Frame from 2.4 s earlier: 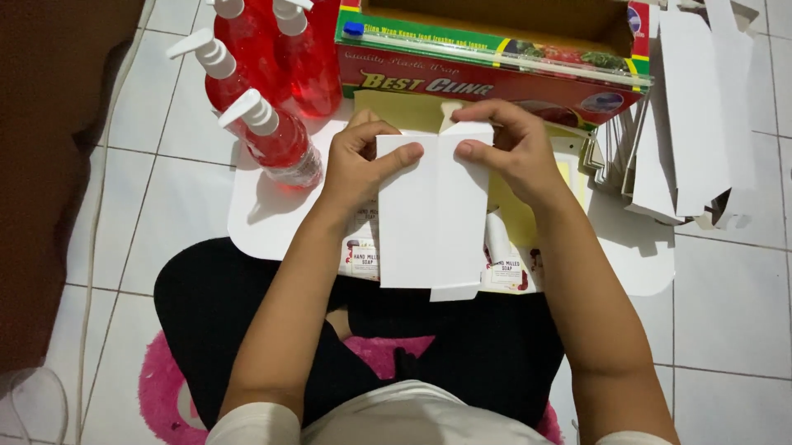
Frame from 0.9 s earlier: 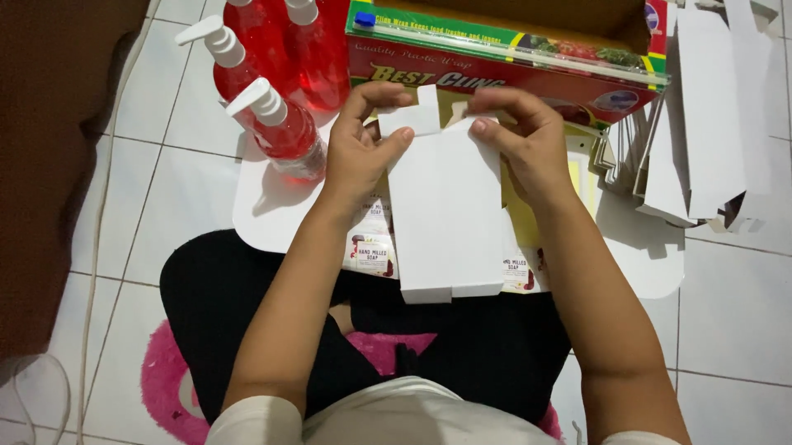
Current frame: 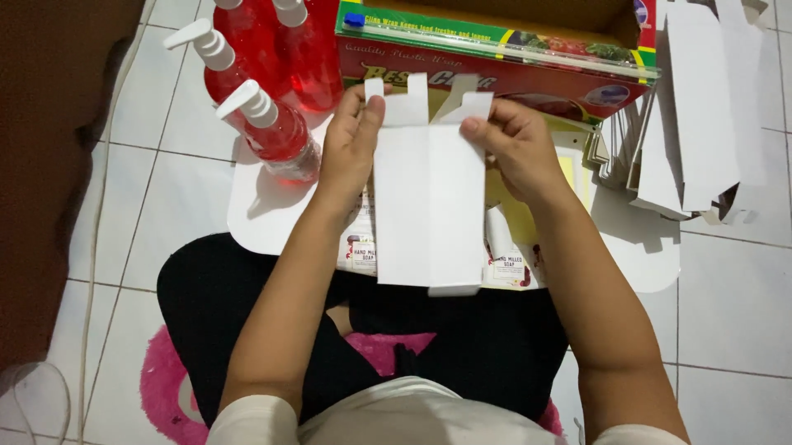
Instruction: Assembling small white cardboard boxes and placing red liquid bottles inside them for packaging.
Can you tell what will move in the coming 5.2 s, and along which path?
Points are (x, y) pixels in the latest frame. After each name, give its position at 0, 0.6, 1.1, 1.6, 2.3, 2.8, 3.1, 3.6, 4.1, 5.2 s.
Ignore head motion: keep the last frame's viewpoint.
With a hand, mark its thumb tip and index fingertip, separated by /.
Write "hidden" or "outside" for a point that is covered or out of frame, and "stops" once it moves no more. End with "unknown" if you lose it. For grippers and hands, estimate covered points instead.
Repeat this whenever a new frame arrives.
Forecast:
small white cardboard box: (429, 200) (421, 170) (425, 150) (459, 121) (394, 102) (436, 83) (460, 77) (477, 67) (445, 89) (465, 123)
left hand: (378, 101)/(390, 91) (389, 134)/(381, 110) (386, 118)/(373, 88) (442, 113)/(444, 19) (350, 101)/(378, 73) (383, 72)/(387, 57) (486, 226)/(373, 91) (408, 180)/(438, 104) (402, 151)/(407, 120) (401, 176)/(416, 148)
right hand: (469, 125)/(462, 116) (476, 129)/(473, 146) (493, 140)/(481, 129) (474, 136)/(491, 50) (457, 177)/(443, 163) (502, 163)/(518, 111) (501, 159)/(529, 125) (500, 149)/(507, 135) (501, 140)/(512, 148) (475, 198)/(468, 180)

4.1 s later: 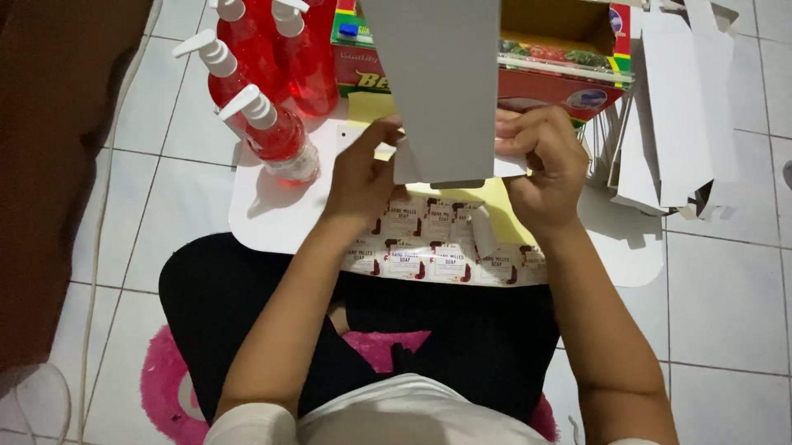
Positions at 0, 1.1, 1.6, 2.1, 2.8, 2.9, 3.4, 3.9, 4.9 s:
small white cardboard box: (439, 93) (460, 125) (462, 143) (461, 144) (461, 147) (464, 151) (461, 156) (461, 153) (457, 145)
left hand: (399, 152)/(404, 123) (398, 177)/(412, 150) (430, 205)/(418, 131) (443, 204)/(383, 101) (450, 185)/(442, 118) (450, 186)/(451, 136) (474, 209)/(459, 103) (462, 203)/(458, 165) (450, 162)/(445, 113)
right hand: (495, 141)/(505, 149) (471, 198)/(464, 181) (497, 183)/(482, 179) (476, 182)/(529, 90) (473, 172)/(509, 126) (473, 174)/(510, 124) (473, 182)/(515, 139) (488, 195)/(476, 134) (469, 168)/(480, 122)

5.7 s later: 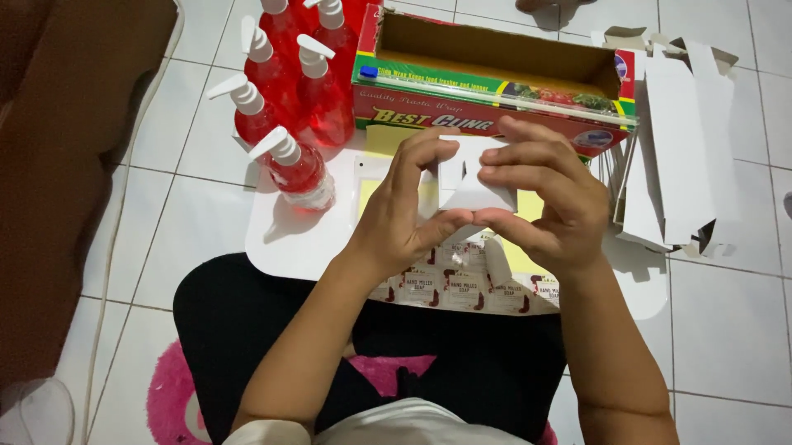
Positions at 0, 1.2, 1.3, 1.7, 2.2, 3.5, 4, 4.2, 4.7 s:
left hand: (473, 216)/(451, 147) (475, 218)/(456, 150) (477, 214)/(463, 147) (458, 191)/(469, 167) (465, 198)/(486, 145) (451, 227)/(433, 150) (447, 233)/(429, 158) (458, 230)/(449, 134) (456, 217)/(459, 172)
right hand: (468, 222)/(484, 183) (486, 188)/(497, 148) (488, 186)/(503, 158) (506, 194)/(484, 178) (517, 196)/(488, 146) (465, 225)/(485, 151) (463, 224)/(486, 154) stops

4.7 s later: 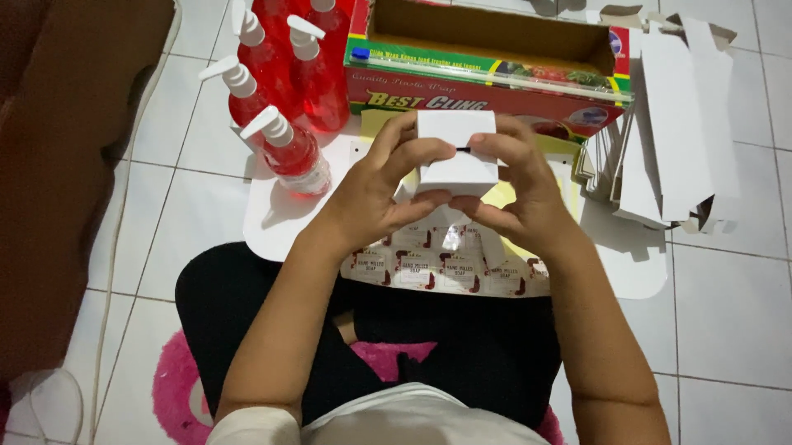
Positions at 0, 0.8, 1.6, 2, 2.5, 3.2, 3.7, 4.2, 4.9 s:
small white cardboard box: (454, 171) (453, 174) (441, 116) (494, 128) (451, 154) (454, 155) (488, 147) (492, 152) (494, 146)
left hand: (447, 199)/(449, 153) (431, 229)/(416, 165) (468, 173)/(472, 143) (481, 218)/(508, 211) (433, 208)/(421, 144) (428, 216)/(417, 155) (452, 202)/(442, 148) (485, 118)/(504, 68) (453, 137)/(475, 68)
right hand: (453, 202)/(474, 138) (450, 230)/(454, 193) (506, 228)/(553, 103) (531, 176)/(595, 81) (468, 194)/(499, 75) (458, 213)/(463, 149) (478, 209)/(477, 167) (477, 210)/(475, 171) (556, 137)/(533, 57)

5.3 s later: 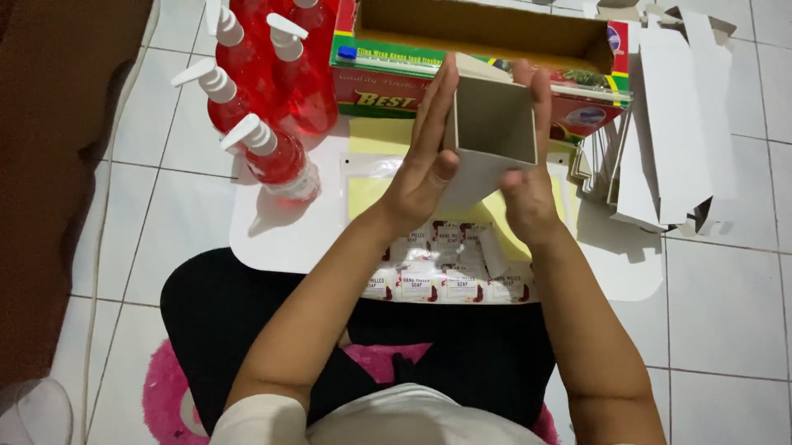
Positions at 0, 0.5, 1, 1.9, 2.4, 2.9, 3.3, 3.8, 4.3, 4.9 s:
red liquid pump bottle with label: (280, 162) (280, 162) (280, 162) (280, 162) (280, 162) (285, 164) (287, 166) (528, 17) (518, 80) (493, 112)
left hand: (451, 155)/(458, 73) (434, 202)/(427, 148) (430, 206)/(423, 138) (435, 213)/(417, 128) (308, 155)/(307, 126) (287, 175)/(268, 136) (293, 181)/(270, 130) (513, 84)/outside (468, 152)/(386, 24) (479, 191)/(460, 130)
right hand: (512, 180)/(538, 78) (461, 205)/(489, 143) (458, 209)/(472, 157) (473, 207)/(506, 159) (376, 196)/(368, 180) (296, 192)/(296, 123) (289, 190)/(295, 130) (495, 78)/outside (490, 118)/(549, 33) (464, 157)/(519, 67)

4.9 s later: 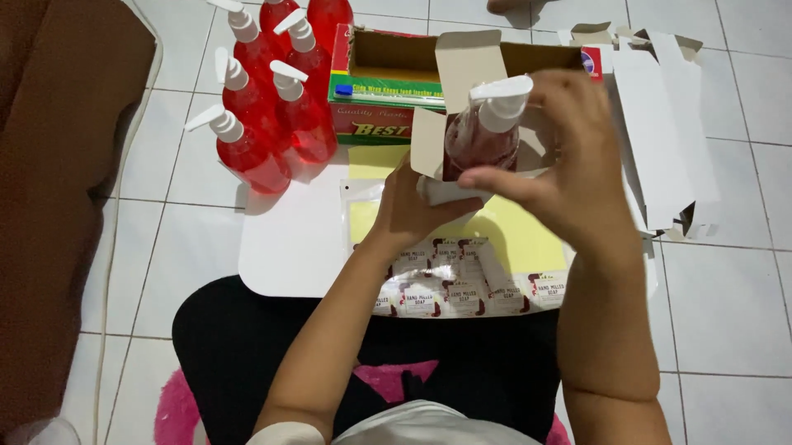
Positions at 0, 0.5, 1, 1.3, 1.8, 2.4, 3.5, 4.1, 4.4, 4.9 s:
small white cardboard box: (470, 176) (470, 176) (469, 171) (466, 173) (464, 175) (473, 170) (469, 168) (477, 171) (482, 171) (486, 169)
red liquid pump bottle with label: (483, 138) (478, 142) (470, 146) (463, 147) (464, 154) (465, 160) hidden hidden hidden hidden
left hand: (474, 208)/(453, 151) (475, 206)/(450, 141) (472, 208)/(448, 143) (472, 210)/(447, 141) (472, 206)/(450, 149) (470, 221)/(423, 131) (453, 163)/(459, 130) (451, 151)/(452, 74) (433, 124)/(454, 88) (464, 163)/(479, 156)
right hand: (458, 181)/(503, 97) (486, 121)/(503, 90) (464, 138)/(479, 108) (463, 154)/(471, 128) (478, 156)/(484, 144) (542, 164)/(605, 76) (488, 149)/(509, 64) (508, 159)/(508, 79) (586, 152)/(543, 80) (517, 171)/(509, 159)

